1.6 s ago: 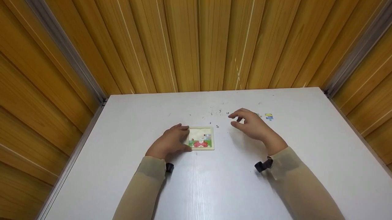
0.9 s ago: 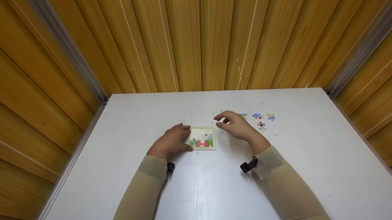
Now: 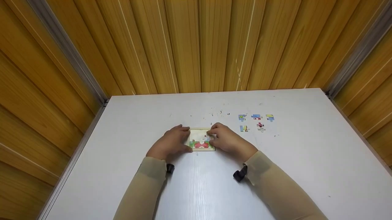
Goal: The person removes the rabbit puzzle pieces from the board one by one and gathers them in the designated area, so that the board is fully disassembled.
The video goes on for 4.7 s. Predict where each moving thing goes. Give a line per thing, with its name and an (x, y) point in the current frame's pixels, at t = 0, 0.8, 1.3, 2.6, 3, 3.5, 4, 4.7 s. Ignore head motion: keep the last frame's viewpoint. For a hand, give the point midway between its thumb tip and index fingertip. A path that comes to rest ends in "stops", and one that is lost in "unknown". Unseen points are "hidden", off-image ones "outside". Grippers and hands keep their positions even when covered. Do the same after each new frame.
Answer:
pale blue and white puzzle piece: (207, 138) (207, 138) (207, 138) (217, 129) (244, 127) (268, 121) (277, 125) (276, 128)
right hand: (211, 139) (210, 141) (210, 141) (221, 131) (249, 128) (271, 124) (281, 126) (282, 130)

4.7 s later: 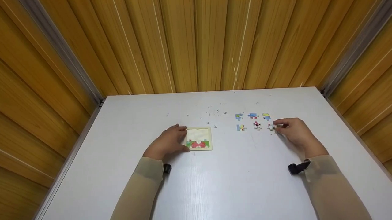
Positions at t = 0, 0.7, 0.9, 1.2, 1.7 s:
right hand: (278, 129) (276, 128) (276, 127) (277, 126) (261, 121)

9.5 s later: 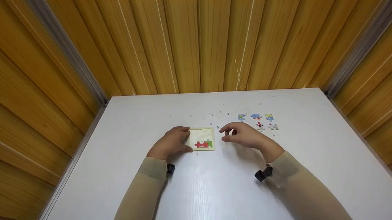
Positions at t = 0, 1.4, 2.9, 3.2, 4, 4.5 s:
red puzzle piece: (202, 145) (202, 145) (200, 145) (200, 145) (201, 144) (211, 142)
right hand: (224, 138) (204, 142) (204, 147) (204, 147) (203, 147) (214, 144)

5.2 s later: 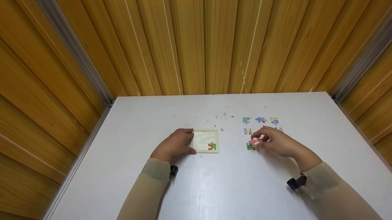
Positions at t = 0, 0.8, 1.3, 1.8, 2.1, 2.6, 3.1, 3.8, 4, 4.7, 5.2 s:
red puzzle piece: (256, 141) (270, 146) stops
right hand: (258, 144) (273, 148) (273, 149) (271, 147) (262, 142) (242, 132) (225, 126) (214, 139) (213, 142) (216, 148) (215, 149)

